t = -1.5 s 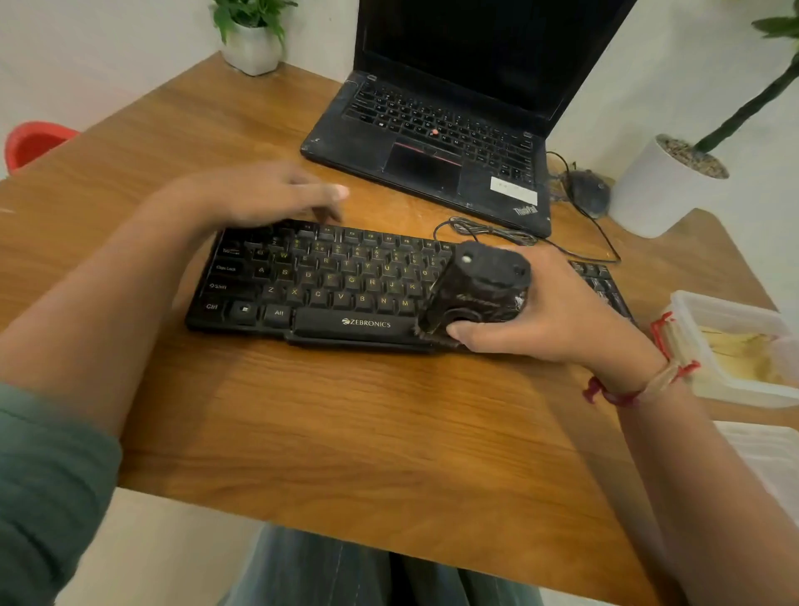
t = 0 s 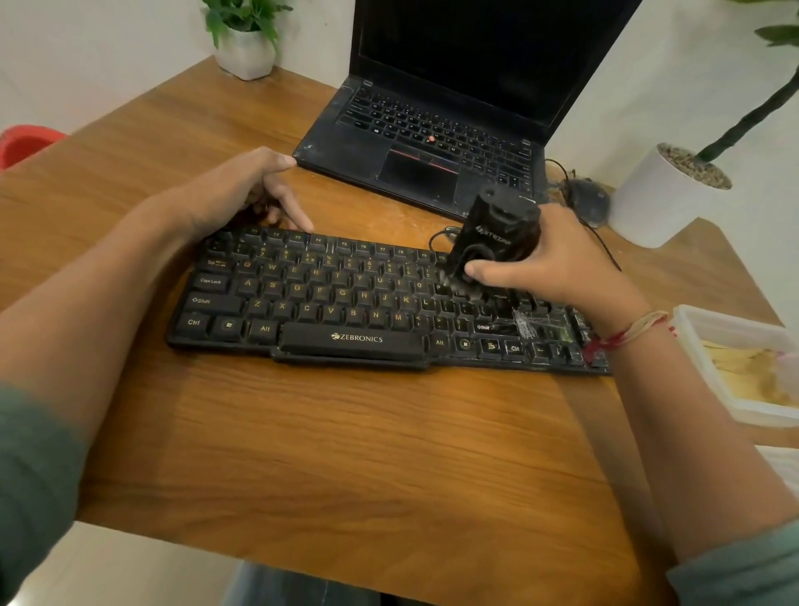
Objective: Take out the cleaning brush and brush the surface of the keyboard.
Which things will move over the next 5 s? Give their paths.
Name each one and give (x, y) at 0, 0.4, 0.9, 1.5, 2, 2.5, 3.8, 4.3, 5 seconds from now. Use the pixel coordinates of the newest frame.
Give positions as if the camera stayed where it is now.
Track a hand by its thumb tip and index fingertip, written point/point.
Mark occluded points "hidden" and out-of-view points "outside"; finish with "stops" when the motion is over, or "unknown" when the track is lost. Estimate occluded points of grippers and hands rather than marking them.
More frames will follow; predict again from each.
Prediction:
black cleaning brush: (492, 240) (486, 225) (460, 236) (470, 226) (496, 209) (501, 216) hidden (515, 301) (510, 276)
left hand: (290, 157)/(311, 234) (291, 159)/(312, 234) (291, 160)/(313, 235) (297, 161)/(316, 233) (296, 163)/(299, 211) (296, 162)/(302, 214) (296, 173)/(305, 215) (307, 174)/(309, 231) (298, 169)/(306, 205)
right hand: (464, 270)/(471, 242) (460, 255)/(467, 224) (436, 269)/(443, 238) (449, 249)/(457, 225) (469, 228)/(482, 210) (476, 237)/(492, 218) unknown

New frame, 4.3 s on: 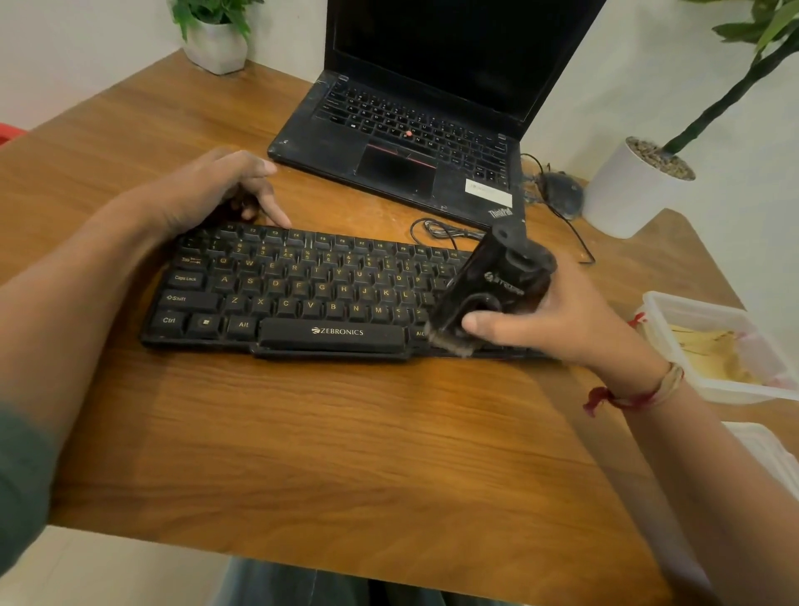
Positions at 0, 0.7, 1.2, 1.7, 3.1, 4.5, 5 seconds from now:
black cleaning brush: (491, 290) (486, 266) (494, 240) (477, 256) (485, 215) (479, 206) (494, 206)
left hand: (282, 168)/(287, 226) (273, 164)/(284, 200) (284, 168)/(288, 229) (273, 174)/(276, 203) (283, 165)/(289, 227) (286, 167)/(292, 227) (273, 167)/(281, 205)
right hand: (459, 323)/(461, 282) (458, 294)/(461, 260) (466, 275)/(476, 254) (454, 289)/(471, 271) (459, 246)/(466, 223) (454, 230)/(465, 210) (472, 233)/(479, 209)

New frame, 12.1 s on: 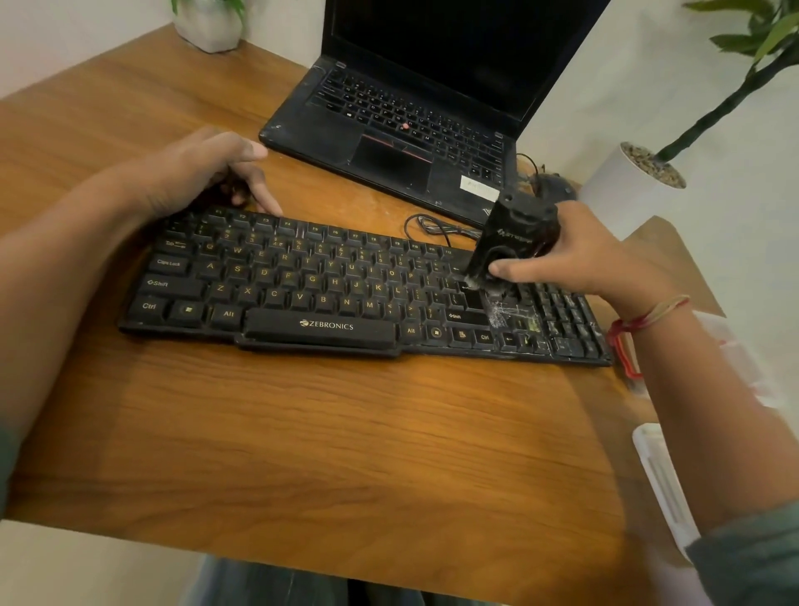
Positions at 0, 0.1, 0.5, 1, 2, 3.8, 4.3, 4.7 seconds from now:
black cleaning brush: (512, 240) (511, 240) (498, 239) (506, 214) (501, 231) (497, 226) (502, 210) (497, 208)
right hand: (494, 270)/(491, 245) (493, 270)/(490, 247) (474, 270)/(483, 245) (480, 243)/(497, 229) (481, 262)/(477, 232) (474, 258)/(466, 228) (479, 239)/(479, 201) (468, 239)/(474, 199)

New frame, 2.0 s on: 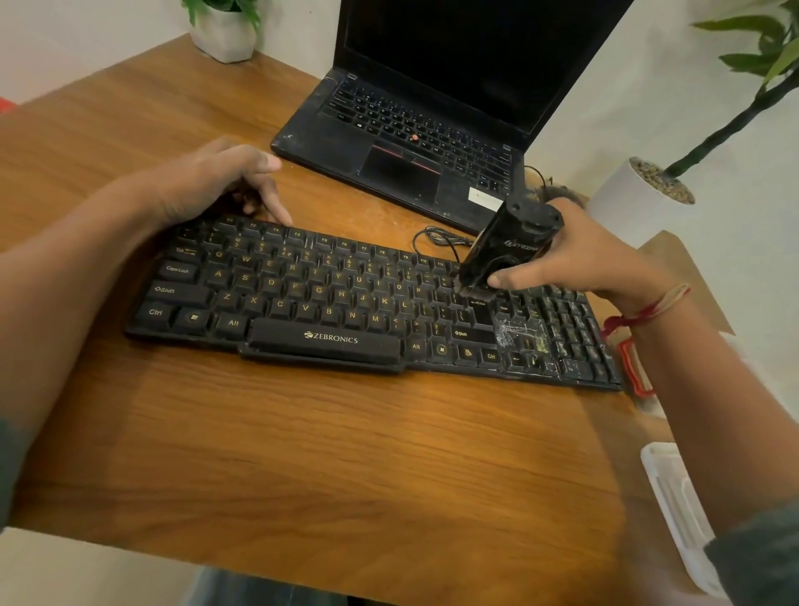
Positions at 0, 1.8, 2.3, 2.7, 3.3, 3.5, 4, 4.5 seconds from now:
black cleaning brush: (509, 245) (506, 240) (511, 224) (506, 222) (532, 224) (527, 226) (501, 226) (502, 215)
left hand: (272, 168)/(274, 202) (277, 166)/(276, 204) (276, 161)/(275, 199) (277, 159)/(277, 199) (273, 155)/(280, 191) stops
right hand: (488, 275)/(485, 245) (482, 272)/(474, 241) (487, 252)/(488, 214) (477, 252)/(483, 212) (505, 249)/(512, 215) (500, 252)/(507, 220) (474, 253)/(483, 222) (468, 240)/(489, 208)

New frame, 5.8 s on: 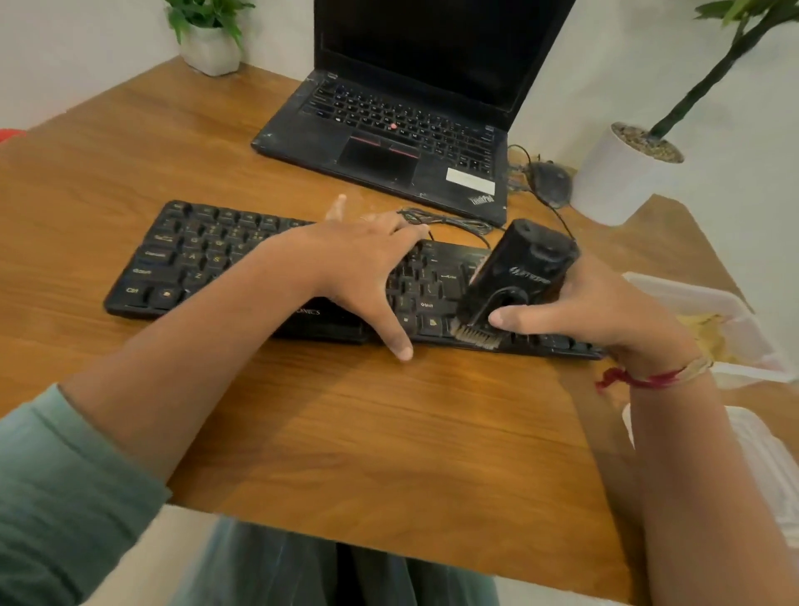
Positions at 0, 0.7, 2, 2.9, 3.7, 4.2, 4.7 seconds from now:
black cleaning brush: (516, 281) (519, 265) (506, 253) (498, 293) (508, 281) (509, 241) (508, 227)
right hand: (478, 327)/(477, 275) (484, 299)/(488, 262) (472, 285)/(488, 267) (477, 331)/(465, 299) (484, 319)/(484, 297) (482, 267)/(495, 253) (486, 248)/(498, 235)

